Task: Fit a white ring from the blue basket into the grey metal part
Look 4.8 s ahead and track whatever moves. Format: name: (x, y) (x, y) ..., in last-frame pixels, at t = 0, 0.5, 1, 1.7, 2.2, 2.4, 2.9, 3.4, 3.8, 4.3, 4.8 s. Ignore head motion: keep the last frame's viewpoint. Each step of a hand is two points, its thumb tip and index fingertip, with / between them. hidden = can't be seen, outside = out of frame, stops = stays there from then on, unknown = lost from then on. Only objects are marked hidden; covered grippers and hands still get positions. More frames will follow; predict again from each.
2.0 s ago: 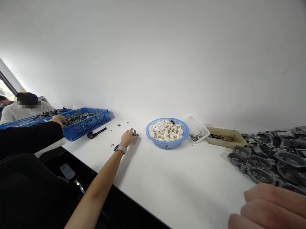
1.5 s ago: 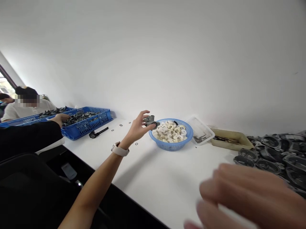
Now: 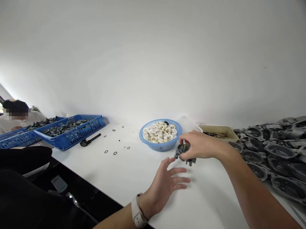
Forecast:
grey metal part: (185, 153) (182, 160) (182, 161) (181, 159) (181, 159) (181, 159) (178, 157) stops
white plastic ring: hidden hidden hidden (177, 142) (179, 146) (177, 149) (176, 153) stops
left hand: (168, 155)/(177, 158) (153, 127)/(153, 128) (155, 128)/(154, 126) (176, 145)/(178, 141) (173, 153)/(179, 149) (169, 152)/(173, 147) (176, 157)/(177, 152) stops
right hand: (185, 154)/(186, 148) (182, 165)/(180, 155) (183, 166)/(180, 155) (188, 144)/(183, 137) (179, 153)/(179, 150) (176, 155)/(181, 149) (182, 154)/(180, 142) (189, 135)/(189, 136) (181, 137)/(184, 135) (181, 135)/(184, 134) (184, 134)/(183, 134)

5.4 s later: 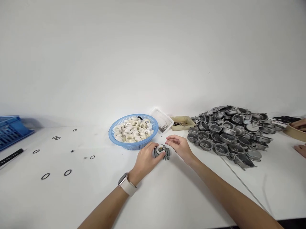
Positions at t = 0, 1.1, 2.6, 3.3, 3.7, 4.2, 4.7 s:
small metal pin: (166, 141) (166, 143) (165, 149) hidden hidden hidden hidden
left hand: (163, 152)/(160, 148) (165, 151)/(162, 147) (164, 152)/(160, 149) (164, 152)/(160, 149) (164, 153)/(159, 150) (165, 154)/(160, 150) (158, 146)/(161, 146)
right hand: (166, 141)/(166, 139) (166, 142)/(164, 142) (167, 149)/(164, 146) (166, 149)/(164, 147) (167, 151)/(164, 149) (166, 150)/(164, 148) (162, 160)/(159, 145)

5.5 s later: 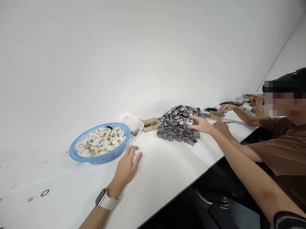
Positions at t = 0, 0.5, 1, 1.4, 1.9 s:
grey metal part: (192, 123) (199, 128) (205, 132) (205, 132) hidden
left hand: (140, 154)/(140, 151) (144, 159)/(143, 155) (145, 157)/(143, 154) (142, 158)/(142, 155) (139, 157)/(139, 156)

